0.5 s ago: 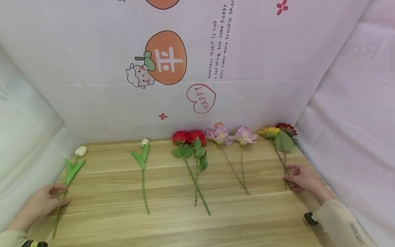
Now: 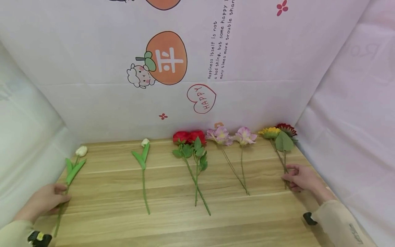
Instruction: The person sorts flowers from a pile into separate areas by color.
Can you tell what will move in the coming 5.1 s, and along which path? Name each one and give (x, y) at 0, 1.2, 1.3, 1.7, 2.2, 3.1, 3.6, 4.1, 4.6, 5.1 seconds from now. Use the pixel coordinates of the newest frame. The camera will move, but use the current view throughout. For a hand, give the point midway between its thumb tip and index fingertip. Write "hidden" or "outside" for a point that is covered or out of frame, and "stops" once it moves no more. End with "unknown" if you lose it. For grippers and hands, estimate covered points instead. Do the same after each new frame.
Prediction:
white tulip with green leaves: (70, 178) (73, 177) (73, 177) (72, 177) (85, 164) (131, 157) (136, 157) (139, 160) (140, 166) (140, 168)
left hand: (72, 194) (73, 196) (72, 195) (73, 192) (92, 184) (142, 168) (147, 168) (148, 169) (146, 174) (145, 175)
right hand: (289, 172) (281, 170) (280, 169) (276, 166) (265, 166) (182, 184) (161, 197) (157, 200) stops

